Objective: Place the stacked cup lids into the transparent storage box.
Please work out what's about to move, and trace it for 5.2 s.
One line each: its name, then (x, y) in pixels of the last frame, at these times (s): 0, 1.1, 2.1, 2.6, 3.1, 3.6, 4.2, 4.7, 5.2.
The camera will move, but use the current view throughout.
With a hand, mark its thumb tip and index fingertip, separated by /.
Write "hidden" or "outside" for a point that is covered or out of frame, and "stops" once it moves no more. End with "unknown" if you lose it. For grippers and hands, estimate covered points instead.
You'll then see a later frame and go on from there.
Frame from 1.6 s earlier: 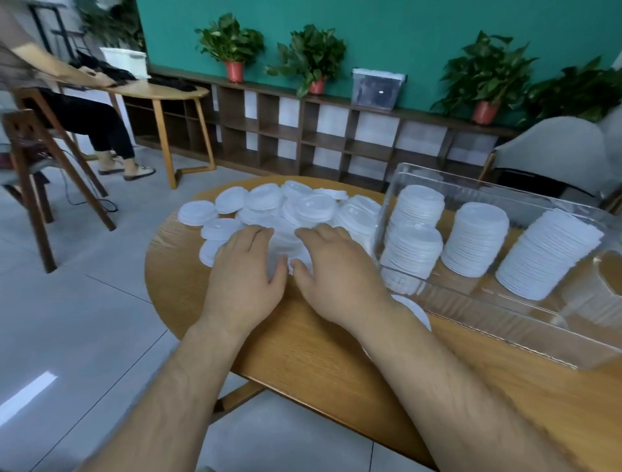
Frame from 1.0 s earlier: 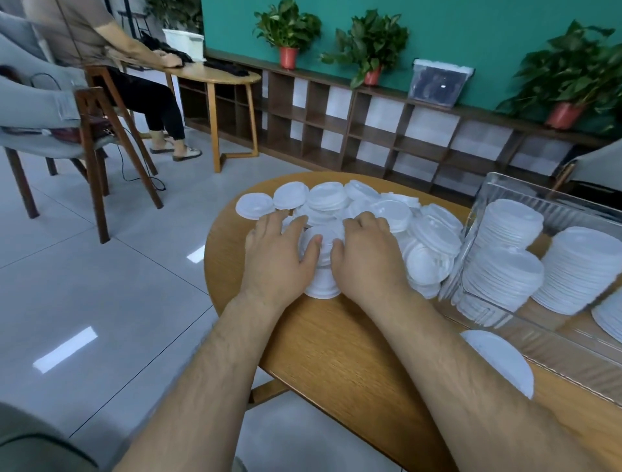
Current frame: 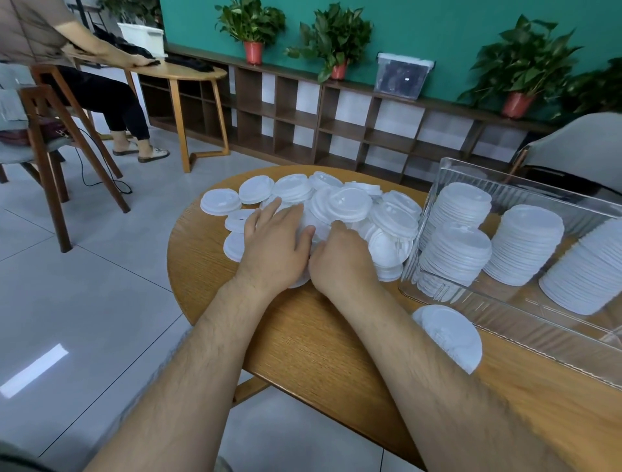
small bunch of white cup lids: (315, 236) (414, 274) (458, 338) hidden hidden hidden hidden hidden hidden
small bunch of white cup lids: (394, 220) (394, 220) (394, 220) (394, 220) (385, 215) (387, 220) (404, 203) (455, 310) (448, 327)
left hand: (307, 223)/(299, 204) (411, 286)/(398, 242) (454, 356)/(441, 309) (433, 283)/(425, 258) (402, 219)/(378, 187) (404, 227)/(388, 194) (408, 217)/(395, 181) (466, 332)/(449, 276) (460, 352)/(441, 301)
right hand: (323, 240)/(328, 238) (424, 292)/(430, 262) (470, 359)/(464, 315) (470, 305)/(462, 263) (392, 220)/(386, 191) (398, 228)/(395, 207) (414, 224)/(408, 183) (466, 335)/(470, 299) (465, 354)/(461, 319)

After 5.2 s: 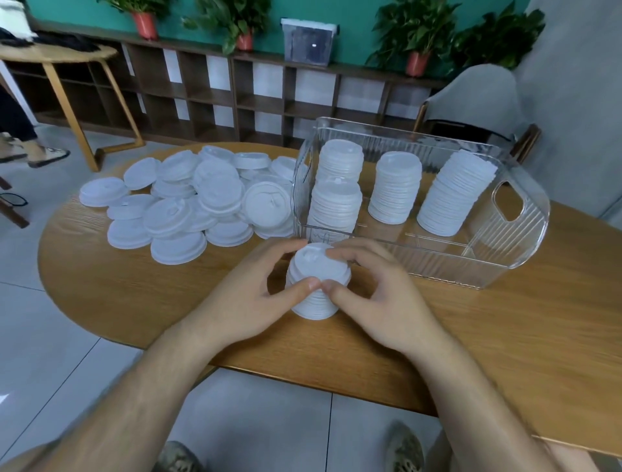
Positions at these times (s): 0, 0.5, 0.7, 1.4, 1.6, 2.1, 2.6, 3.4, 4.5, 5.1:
tall stack of white cup lids: (316, 290) (316, 282) (316, 281) (318, 273) (319, 269) (313, 268) stops
small bunch of white cup lids: (167, 217) (167, 217) (167, 217) (167, 217) (167, 217) (167, 217) (172, 215) (239, 226) (319, 254) hidden
left hand: (316, 282)/(311, 245) (320, 291)/(310, 244) (322, 321)/(311, 243) (325, 304)/(303, 241) (323, 305)/(303, 233) (189, 255)/(178, 232) (163, 226)/(143, 203) (228, 244)/(213, 214) (314, 267)/(302, 238) (276, 231)/(266, 206)
right hand: (326, 283)/(327, 256) (328, 282)/(327, 259) (330, 283)/(327, 258) (329, 279)/(328, 254) (332, 274)/(329, 250) (204, 255)/(205, 231) (179, 225)/(190, 209) (248, 245)/(261, 215) (332, 272)/(344, 248) (293, 222)/(297, 201)

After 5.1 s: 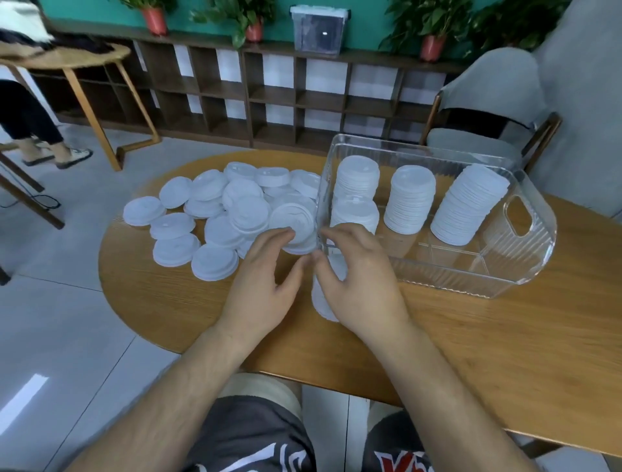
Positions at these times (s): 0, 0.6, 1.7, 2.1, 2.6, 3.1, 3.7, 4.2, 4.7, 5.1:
small bunch of white cup lids: (249, 214) (248, 214) (340, 245) (342, 263) (341, 269) hidden hidden hidden hidden hidden
small bunch of white cup lids: hidden hidden hidden (281, 291) (281, 291) (281, 291) (241, 281) (213, 251) (341, 255) (367, 271)
left hand: (304, 258)/(293, 232) (247, 228)/(232, 203) (339, 261)/(326, 235) (339, 278)/(328, 248) (338, 286)/(330, 253) (319, 275)/(311, 247) (265, 294)/(254, 264) (252, 254)/(238, 221) (337, 273)/(322, 223) (349, 282)/(334, 246)
right hand: (319, 252)/(322, 230) (256, 224)/(263, 214) (354, 260)/(357, 240) (355, 277)/(359, 259) (356, 288)/(359, 269) (327, 273)/(327, 252) (274, 295)/(279, 272) (270, 248)/(280, 220) (350, 250)/(353, 221) (356, 268)/(356, 243)

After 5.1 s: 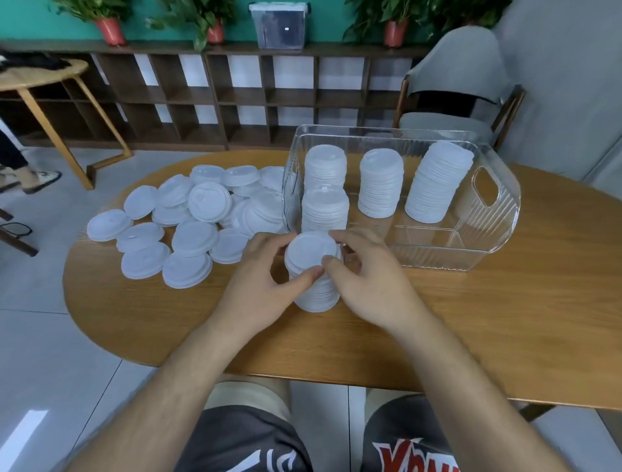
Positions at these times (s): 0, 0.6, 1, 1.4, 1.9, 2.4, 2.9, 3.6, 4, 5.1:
small bunch of white cup lids: (267, 207) (267, 207) (267, 207) (255, 216) (265, 202) (232, 203) (256, 209) (316, 252) (318, 258) hidden
left hand: (320, 271)/(304, 237) (324, 277)/(307, 242) (296, 255)/(279, 224) (252, 223)/(238, 195) (257, 214)/(254, 192) (229, 206)/(221, 181) (248, 221)/(231, 188) (305, 266)/(302, 238) (309, 271)/(306, 242) (266, 236)/(246, 202)
right hand: (327, 256)/(325, 231) (331, 269)/(327, 244) (306, 249)/(309, 221) (253, 223)/(258, 210) (232, 194)/(273, 188) (223, 205)/(240, 188) (259, 225)/(271, 196) (327, 267)/(331, 243) (331, 274)/(336, 249) (262, 223)/(257, 196)

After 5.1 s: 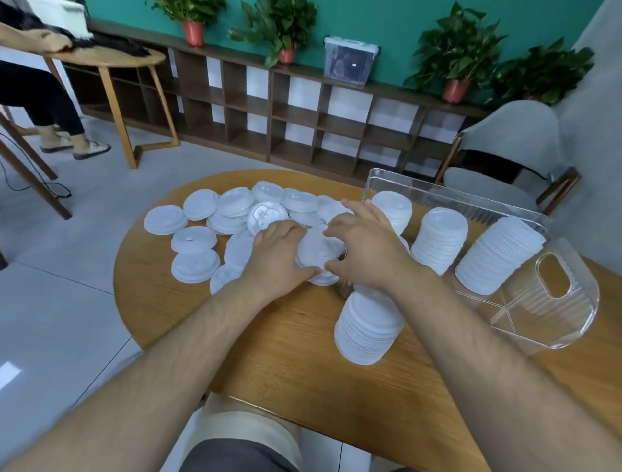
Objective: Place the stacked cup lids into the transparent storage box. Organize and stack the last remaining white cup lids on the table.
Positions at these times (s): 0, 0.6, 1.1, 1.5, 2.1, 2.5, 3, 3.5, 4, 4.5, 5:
tall stack of white cup lids: (368, 325) (368, 325) (368, 325) (368, 325) (369, 327) (383, 335) (489, 256) (460, 285) (452, 290) (437, 284) (437, 284)
small bunch of white cup lids: (320, 249) (332, 258) (384, 299) (377, 307) hidden hidden hidden hidden hidden hidden hidden
left hand: (319, 270)/(306, 231) (338, 283)/(323, 234) (389, 318)/(377, 280) (381, 321)/(374, 288) (375, 369)/(359, 290) (384, 377)/(370, 296) (495, 294)/(478, 240) (466, 310)/(468, 277) (448, 294)/(456, 254) (446, 281)/(445, 252) (281, 299)/(275, 270)
right hand: (324, 259)/(322, 230) (346, 275)/(347, 232) (401, 315)/(397, 288) (395, 320)/(388, 299) (384, 325)/(383, 297) (395, 351)/(397, 310) (508, 263)/(506, 230) (467, 290)/(465, 264) (460, 304)/(458, 260) (458, 285)/(458, 257) (303, 298)/(300, 270)

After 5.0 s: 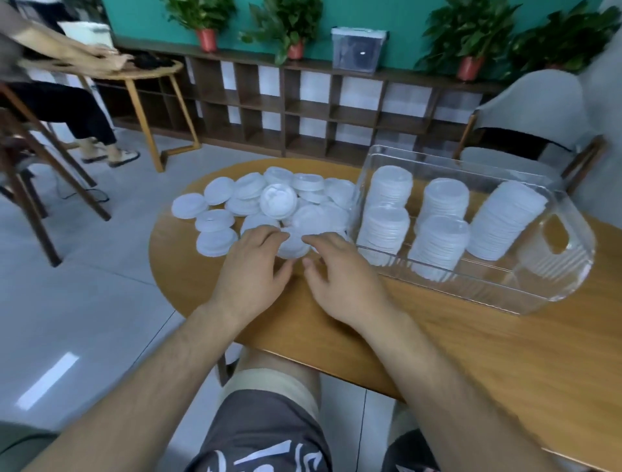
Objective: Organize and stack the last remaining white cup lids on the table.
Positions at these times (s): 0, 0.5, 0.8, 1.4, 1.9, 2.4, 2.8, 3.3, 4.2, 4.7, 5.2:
short stack of white cup lids: (252, 257) (252, 258) (253, 264) (288, 288) (290, 294) stops
small bunch of white cup lids: (260, 230) (260, 230) (260, 230) (260, 230) (256, 235) (260, 234) (293, 260) (290, 285) hidden hidden hidden
small bunch of white cup lids: (313, 220) (313, 220) (313, 220) (313, 220) (313, 220) (313, 220) (313, 220) (313, 220) (311, 221) (300, 225) (293, 252)
left hand: (289, 263)/(283, 238) (257, 271)/(245, 251) (255, 275)/(251, 269) (295, 302)/(283, 270) (258, 253)/(240, 222) (252, 248)/(241, 224) (279, 273)/(275, 244) (286, 297)/(285, 261) (305, 238)/(301, 217) (297, 242)/(287, 212) (293, 265)/(283, 237)
right hand: (306, 258)/(304, 235) (266, 271)/(263, 253) (268, 279)/(263, 266) (307, 296)/(305, 290) (267, 247)/(266, 220) (259, 245)/(263, 220) (296, 278)/(303, 251) (295, 299)/(301, 271) (306, 243)/(323, 221) (311, 244)/(318, 222) (305, 268)/(311, 241)

